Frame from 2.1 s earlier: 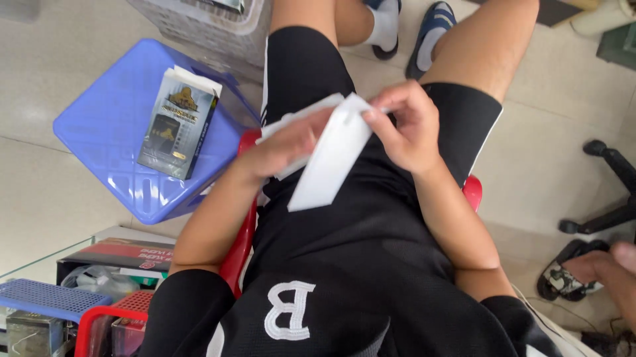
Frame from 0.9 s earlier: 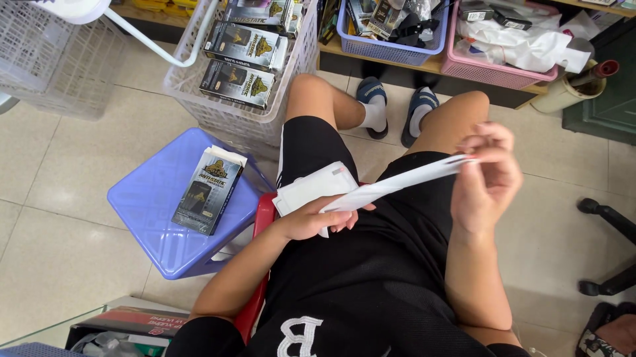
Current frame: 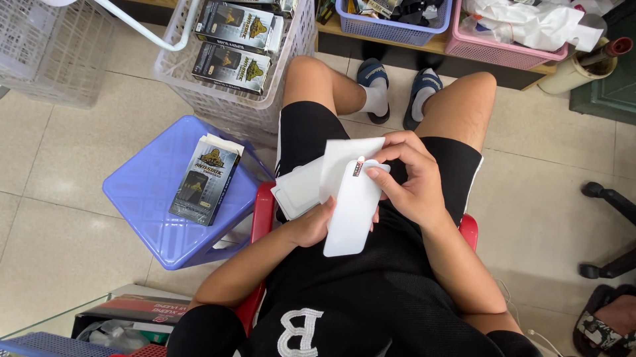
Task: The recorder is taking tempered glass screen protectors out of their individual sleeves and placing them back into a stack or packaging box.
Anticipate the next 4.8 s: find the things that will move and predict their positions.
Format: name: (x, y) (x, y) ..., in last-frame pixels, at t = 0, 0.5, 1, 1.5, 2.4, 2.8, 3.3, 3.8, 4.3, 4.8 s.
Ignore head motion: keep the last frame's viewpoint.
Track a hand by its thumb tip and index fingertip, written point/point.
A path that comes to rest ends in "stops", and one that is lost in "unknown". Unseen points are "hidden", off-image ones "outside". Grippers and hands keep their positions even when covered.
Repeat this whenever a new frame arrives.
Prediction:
white translucent sleeve: (337, 174) (293, 139) (283, 140) (292, 145) (331, 158) (325, 170) (325, 179) (337, 190) stops
clear screen protector with red tab: (354, 209) (320, 180) (316, 177) (320, 175) (346, 197) (345, 194) (387, 193) (412, 181) (408, 179) (418, 173)
left hand: (328, 193)/(376, 200) (289, 167)/(336, 156) (284, 164)/(334, 160) (288, 166)/(332, 162) (325, 182)/(362, 196) (322, 183)/(360, 190) (328, 183)/(326, 168) (349, 197)/(344, 175) (348, 195)/(337, 169) (347, 195)/(334, 167)
right hand: (370, 170)/(373, 161) (321, 259)/(305, 225) (318, 271)/(296, 233) (318, 266)/(297, 223) (371, 198)/(349, 143) (358, 169)/(357, 135) (393, 172)/(393, 153) (468, 168)/(496, 165) (464, 166)/(492, 165) (477, 166)/(506, 163)

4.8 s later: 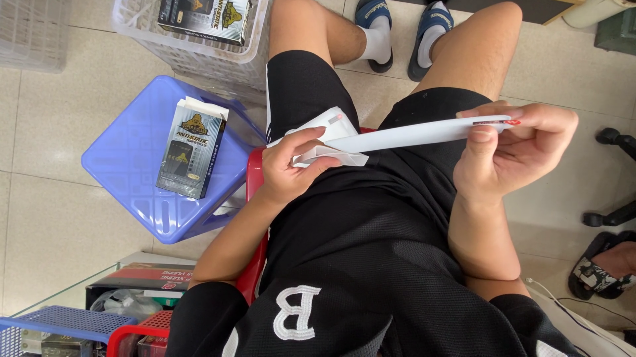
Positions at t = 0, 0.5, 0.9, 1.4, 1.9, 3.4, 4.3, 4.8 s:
black and silver screen protector box: (192, 149) (192, 149) (192, 149) (192, 149) (192, 149) (192, 149) (192, 141) (259, 126)
white translucent sleeve: (326, 157) (325, 155) (325, 154) (325, 152) (326, 151) (337, 158) (343, 127) (344, 112)
clear screen protector with red tab: (415, 134) (416, 131) (415, 129) (408, 132) (399, 136) (346, 152) (345, 126) (346, 112)
left hand: (337, 161)/(320, 130) (333, 159)/(314, 127) (333, 158)/(313, 125) (332, 155)/(312, 123) (334, 154)/(317, 124) (338, 157)/(320, 124) (230, 137)/(184, 96) (292, 144)/(260, 82)
right hand: (487, 122)/(522, 116) (482, 118)/(517, 116) (481, 117)/(519, 115) (467, 117)/(505, 114) (453, 127)/(488, 121) (363, 165)/(359, 139) (380, 120)/(392, 108) (385, 116)/(385, 106)

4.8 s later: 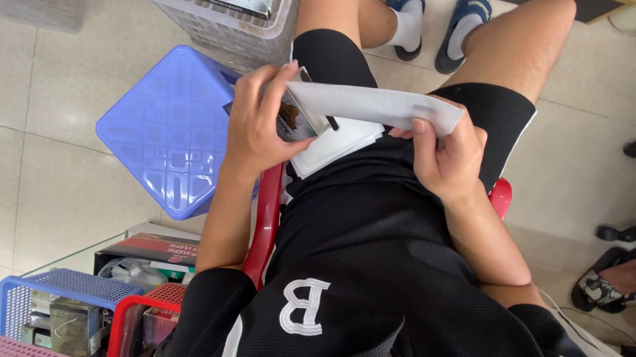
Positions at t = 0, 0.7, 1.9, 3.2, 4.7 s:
black and silver screen protector box: (283, 111) (298, 117) (229, 113) (207, 132) (207, 132)
white translucent sleeve: (376, 105) (373, 119) hidden hidden hidden
clear screen protector with red tab: (378, 105) (376, 119) hidden hidden hidden
white translucent sleeve: (335, 145) (335, 145) (337, 126) (428, 172) (373, 164)
clear screen protector with red tab: hidden hidden (339, 125) (430, 172) (405, 196)
left hand: (315, 133)/(291, 64) (329, 138)/(304, 71) (261, 117)/(211, 55) (405, 200)/(449, 155) (382, 180)/(412, 169)
right hand: (420, 113)/(422, 103) (415, 127)/(420, 115) (360, 115)/(365, 98) (437, 188)/(461, 181) (418, 131)/(428, 125)

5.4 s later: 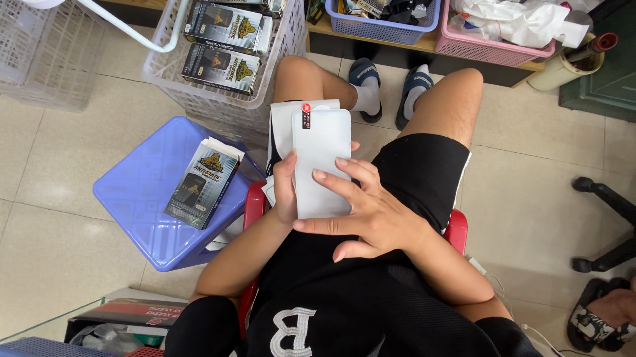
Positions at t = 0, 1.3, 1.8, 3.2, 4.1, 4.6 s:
white translucent sleeve: (283, 134) (330, 155) (341, 165) (347, 188) (335, 173) (343, 177)
clear screen protector with red tab: (323, 164) (353, 188) (361, 194) (428, 180) (398, 159) (351, 169)
left hand: (288, 149)/(342, 137) (324, 166)/(371, 182) (338, 177)/(376, 190) (356, 190)/(350, 157) (354, 179)/(350, 154) (355, 183)/(352, 167)
right hand: (331, 259)/(308, 229) (382, 228)/(340, 172) (417, 166)/(394, 118) (477, 179)/(489, 167) (434, 153)/(461, 148) (373, 180)/(368, 164)

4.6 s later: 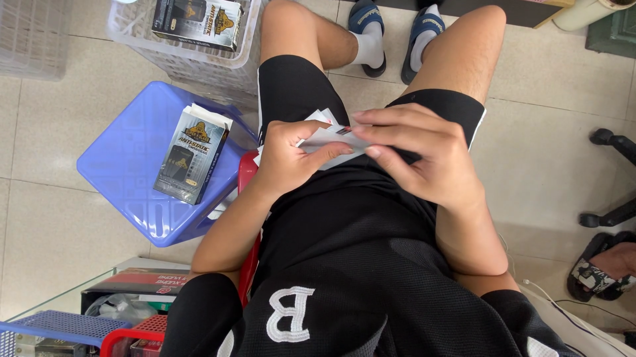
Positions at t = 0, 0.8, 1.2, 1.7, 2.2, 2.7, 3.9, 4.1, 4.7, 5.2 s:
black and silver screen protector box: (192, 155) (192, 155) (192, 155) (196, 142) (237, 100) (250, 109) (290, 126) (286, 124) (194, 123) (178, 147)
white translucent sleeve: (333, 147) (341, 125) (338, 135) (337, 134) (347, 122) (343, 119) (323, 122) hidden hidden hidden
clear screen protector with red tab: (341, 139) (341, 125) (340, 135) (339, 134) (349, 123) (345, 119) (322, 120) hidden hidden hidden
white translucent sleeve: (278, 159) (278, 159) (278, 159) (278, 159) (278, 159) (278, 159) (278, 159) (278, 159) (291, 147) (291, 140)
black-edged glass screen protector: (281, 157) (281, 157) (281, 157) (281, 157) (281, 157) (281, 157) hidden hidden (293, 148) (295, 140)
left hand: (347, 152)/(343, 134) (342, 144)/(337, 119) (293, 144)/(288, 99) (216, 151)/(182, 112) (250, 120)/(227, 61) (267, 129)/(250, 67) (301, 148)/(303, 79) (298, 149)/(295, 77) (211, 140)/(169, 72) (224, 114)/(187, 71)
right hand: (367, 150)/(360, 132) (382, 121)/(401, 103) (355, 140)/(360, 126) (351, 134)/(356, 123) (363, 130)/(380, 122) (368, 127)/(382, 107) (358, 144)/(392, 80) (349, 136)/(369, 82) (312, 142)/(321, 111) (322, 121)/(333, 109)

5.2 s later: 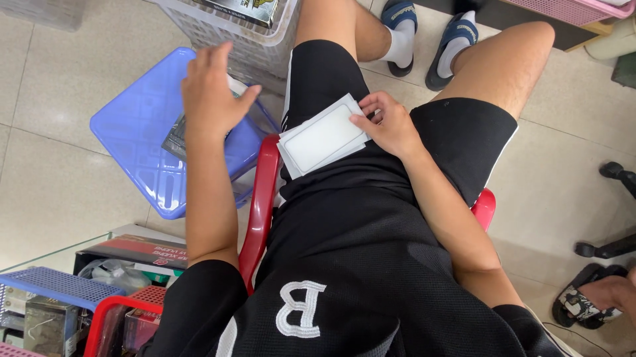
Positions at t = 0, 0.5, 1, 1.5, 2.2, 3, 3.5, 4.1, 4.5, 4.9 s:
white translucent sleeve: (323, 134) (339, 122) (385, 160) (408, 163) (408, 177) (390, 154) (391, 171) (338, 120) (352, 127) (352, 120)
black-edged glass screen protector: (323, 134) (337, 122) (376, 158) (388, 159) (390, 172) (451, 188) (398, 184) (336, 121) (348, 122) (367, 147)
left hand: (256, 97)/(226, 48) (346, 123)/(339, 88) (386, 175)/(401, 171) (387, 186)/(397, 178) (384, 198)/(400, 174) (377, 156)/(408, 150) (378, 165)/(421, 176) (304, 100)/(360, 98) (316, 98)/(374, 98) (342, 121)/(385, 138)
right hand: (352, 119)/(363, 109) (366, 104)/(369, 101) (422, 113)/(431, 115) (411, 151)/(429, 142) (409, 173)/(420, 159) (523, 126)/(510, 135) (427, 124)/(432, 125) (345, 221)/(327, 181) (342, 224)/(320, 175) (390, 200)/(357, 142)

